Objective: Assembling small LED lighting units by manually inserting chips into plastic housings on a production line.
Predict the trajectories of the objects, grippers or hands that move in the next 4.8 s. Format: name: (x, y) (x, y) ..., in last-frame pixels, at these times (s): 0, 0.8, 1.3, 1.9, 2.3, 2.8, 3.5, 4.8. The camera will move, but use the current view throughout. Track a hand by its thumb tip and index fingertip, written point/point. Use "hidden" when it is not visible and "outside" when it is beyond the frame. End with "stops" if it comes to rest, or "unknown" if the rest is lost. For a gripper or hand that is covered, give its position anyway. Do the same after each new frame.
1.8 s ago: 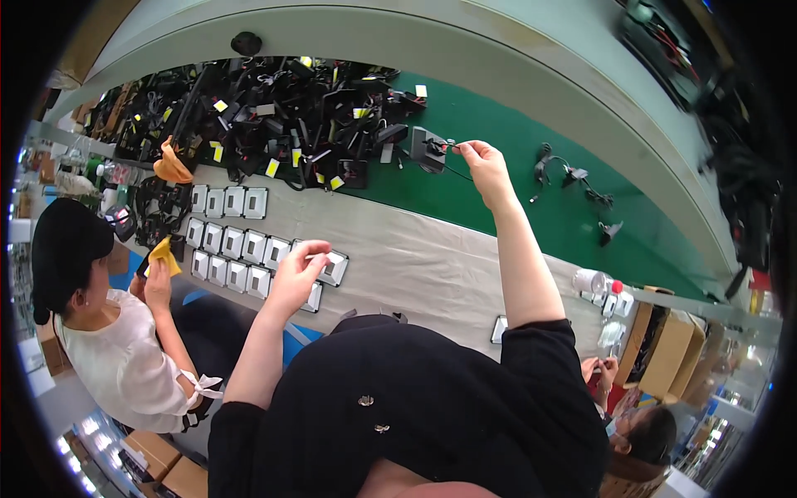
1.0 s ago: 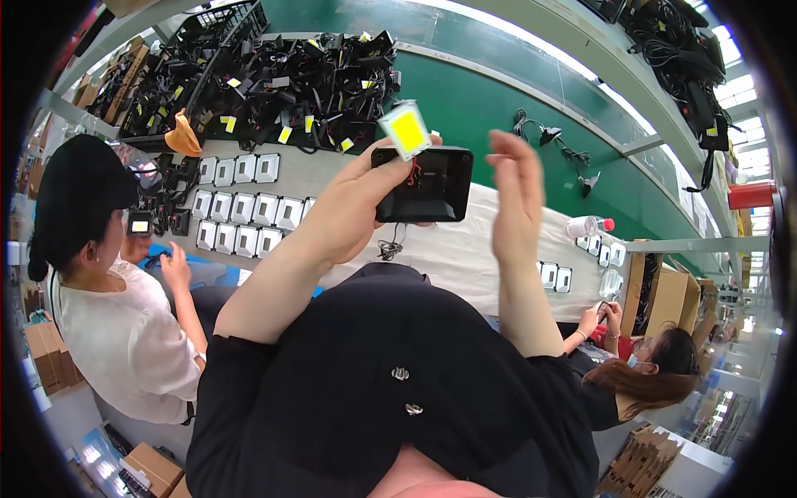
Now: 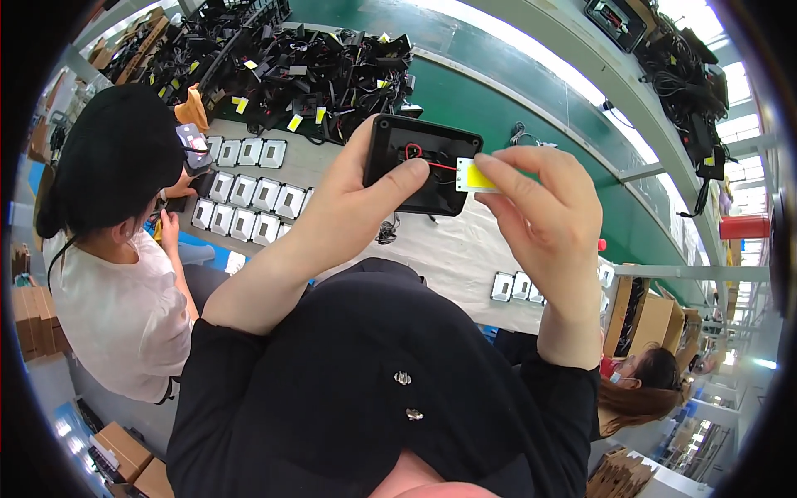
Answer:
black LED lamp housing with yellow chip: (423, 166) (424, 182) (433, 199) (429, 200) (436, 184) (456, 183) (390, 222) hidden
black LED lamp housing with yellow chip: hidden hidden (404, 121) (404, 121) (404, 121) (404, 121) (404, 121) (406, 159)
left hand: (420, 162)/(421, 130) (389, 235)/(428, 147) (393, 247)/(440, 164) (406, 235)/(432, 152) (412, 185)/(421, 131) (446, 178)/(436, 141) (392, 221)/(416, 216) (359, 157)/(357, 153)
right hand: (491, 199)/(488, 164) (435, 213)/(430, 184) (449, 231)/(431, 205) (457, 227)/(437, 200) (456, 195)/(468, 144) (469, 192)/(472, 146) (462, 134)/(446, 156) (414, 164)/(414, 165)

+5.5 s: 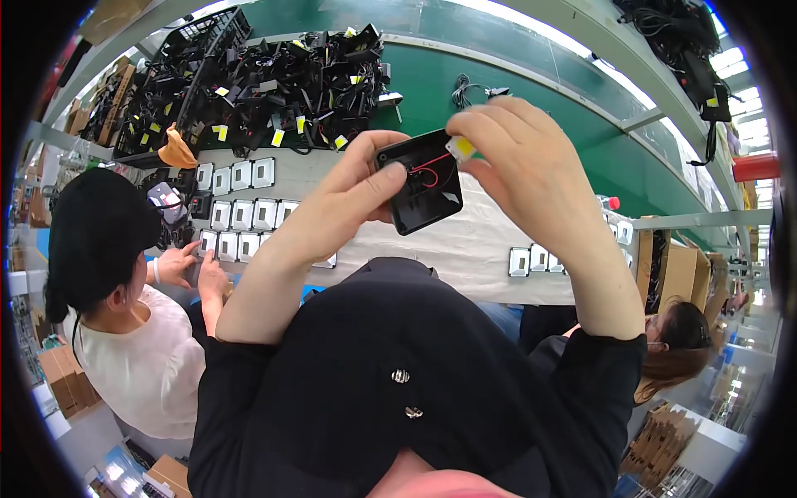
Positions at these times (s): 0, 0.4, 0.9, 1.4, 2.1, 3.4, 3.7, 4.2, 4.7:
black LED lamp housing with yellow chip: (420, 182) (394, 170) (394, 165) (409, 176) (401, 177) (423, 187) (422, 175) (291, 61) (223, 90)
left hand: (396, 159)/(409, 140) (392, 198)/(383, 137) (394, 181)/(387, 130) (372, 222)/(390, 125) (373, 221)/(379, 120) (419, 193)/(400, 157) (433, 169)/(423, 146) (275, 60)/(270, 48) (231, 85)/(218, 79)
right hand: (475, 160)/(468, 139) (436, 227)/(454, 208) (426, 236)/(435, 211) (402, 212)/(407, 187) (402, 208)/(401, 180) (443, 188)/(439, 155) (445, 175)/(448, 143) (485, 203)/(491, 163) (472, 178)/(483, 162)

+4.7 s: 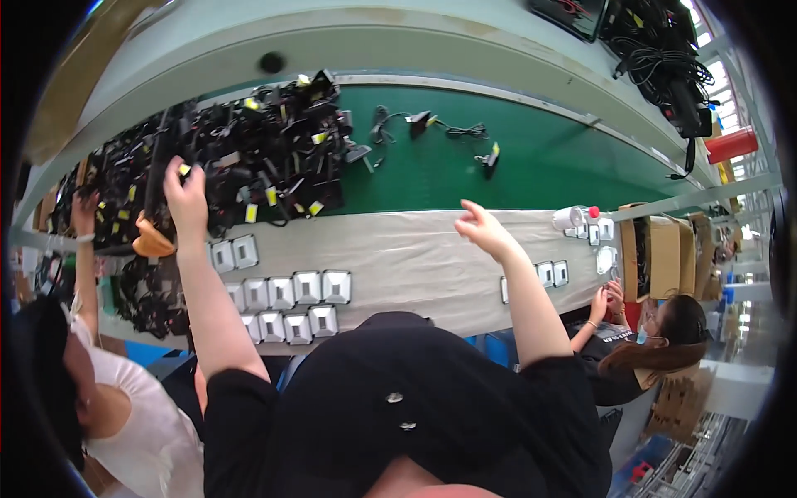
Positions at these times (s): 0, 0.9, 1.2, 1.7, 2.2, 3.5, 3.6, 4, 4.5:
black LED lamp housing with yellow chip: (491, 161) (501, 161) (445, 243) (389, 342) (365, 363) (377, 378) (367, 376) (409, 370) (426, 334)
left hand: (192, 170)/(178, 164) (422, 237)/(414, 198) (409, 245)/(412, 198) (356, 336)/(363, 254) (373, 324)/(350, 276) (365, 377)/(351, 299) (349, 359)/(339, 291) (387, 366)/(381, 314) (417, 319)/(401, 298)
right hand: (456, 223)/(464, 201) (497, 192)/(497, 190) (447, 293)/(449, 279) (438, 334)/(424, 316) (448, 356)/(431, 362) (407, 370)/(383, 366) (410, 382)/(391, 365) (403, 354)/(396, 308) (432, 319)/(424, 294)

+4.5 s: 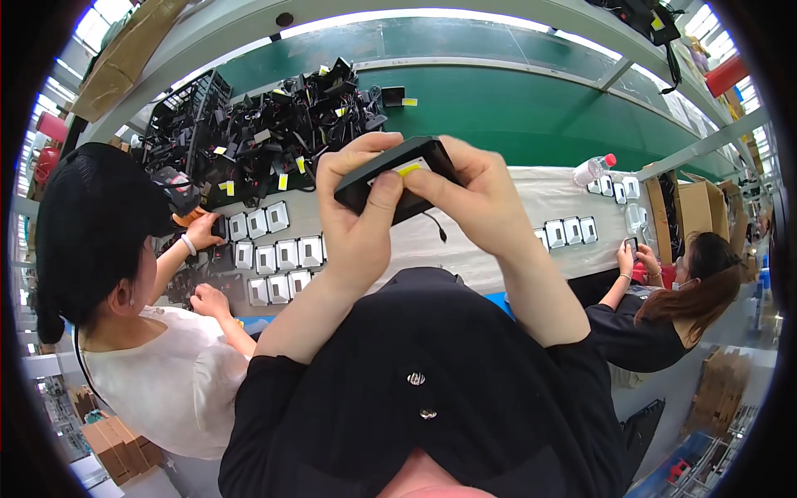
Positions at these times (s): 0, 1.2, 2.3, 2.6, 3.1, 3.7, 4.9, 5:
black LED lamp housing with yellow chip: (398, 181) (447, 182) (434, 195) (436, 193) (452, 179) (433, 174) hidden hidden
black LED lamp housing with yellow chip: (394, 96) (394, 96) (394, 96) (394, 96) (394, 96) (394, 96) (396, 102) (412, 97)
left hand: (395, 176)/(378, 156) (446, 171)/(454, 143) (439, 180)/(447, 155) (435, 177)/(441, 154) (428, 184)/(427, 127) (412, 167)/(406, 125) (322, 234)/(324, 228) (325, 226)/(328, 220)
right hand: (410, 180)/(405, 165) (456, 173)/(448, 143) (441, 192)/(440, 142) (440, 189)/(433, 151) (436, 164)/(427, 142) (426, 177)/(431, 127) (415, 94)/(412, 94) (426, 88)/(422, 88)

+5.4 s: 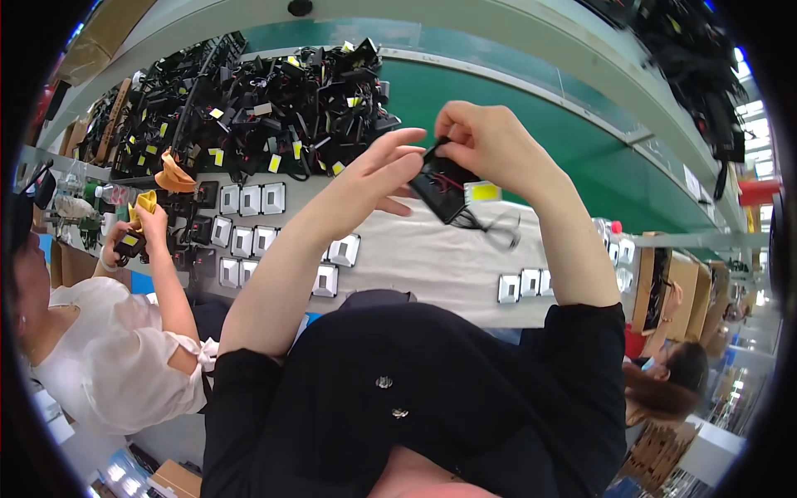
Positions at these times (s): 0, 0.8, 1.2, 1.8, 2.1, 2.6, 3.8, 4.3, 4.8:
black LED lamp housing with yellow chip: (445, 184) (411, 251) (390, 278) (405, 311) (403, 308) (413, 295) hidden hidden hidden
black LED lamp housing with yellow chip: (387, 123) (387, 123) (387, 123) (387, 123) (387, 123) (387, 123) (387, 123) (391, 120) (387, 142)
left hand: (412, 161)/(416, 140) (409, 235)/(407, 186) (375, 319)/(390, 212) (381, 345)/(397, 246) (382, 350)/(382, 257) (376, 331)/(370, 289) (254, 149)/(242, 139) (315, 221)/(317, 213) (365, 233)/(369, 222)
right hand: (448, 149)/(448, 131) (462, 291)/(460, 282) (421, 301)/(408, 297) (435, 331)/(413, 329) (439, 329)/(413, 323) (436, 328)/(450, 256) (417, 179)/(423, 154) (403, 134)/(394, 122) (397, 152)/(412, 128)

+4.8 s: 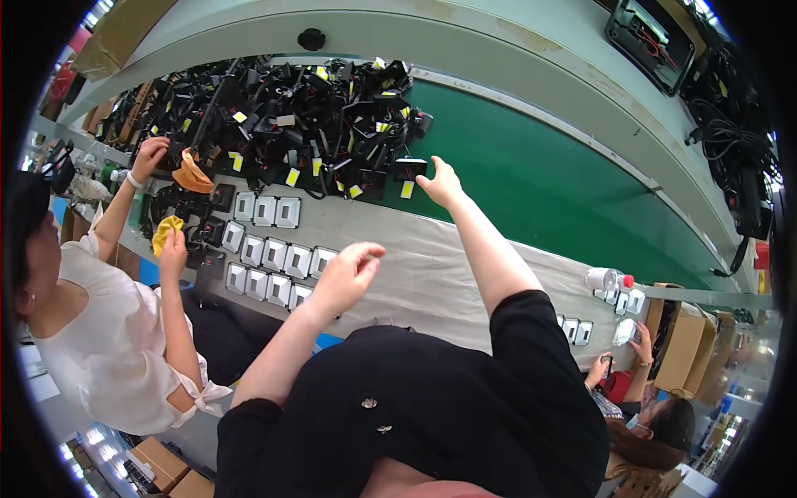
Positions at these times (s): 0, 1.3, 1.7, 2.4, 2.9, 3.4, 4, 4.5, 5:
black LED lamp housing with yellow chip: (410, 169) (432, 357) (348, 378) (349, 390) (332, 443) (325, 463) (337, 455) (354, 422) (196, 95)
left hand: (374, 264)/(379, 253) (401, 321)/(424, 256) (351, 294)/(385, 260) (397, 301)/(387, 254) (360, 381)/(395, 315) (354, 399)/(393, 340) (347, 376)/(348, 337) (374, 354)/(348, 339) (196, 100)/(179, 103)
right hand: (419, 180)/(437, 156) (487, 303)/(501, 267) (422, 368)/(426, 371) (453, 365)/(434, 371) (423, 377)/(402, 383) (420, 388)/(392, 390) (415, 411)/(441, 402) (400, 341)/(409, 326) (460, 282)/(469, 246)

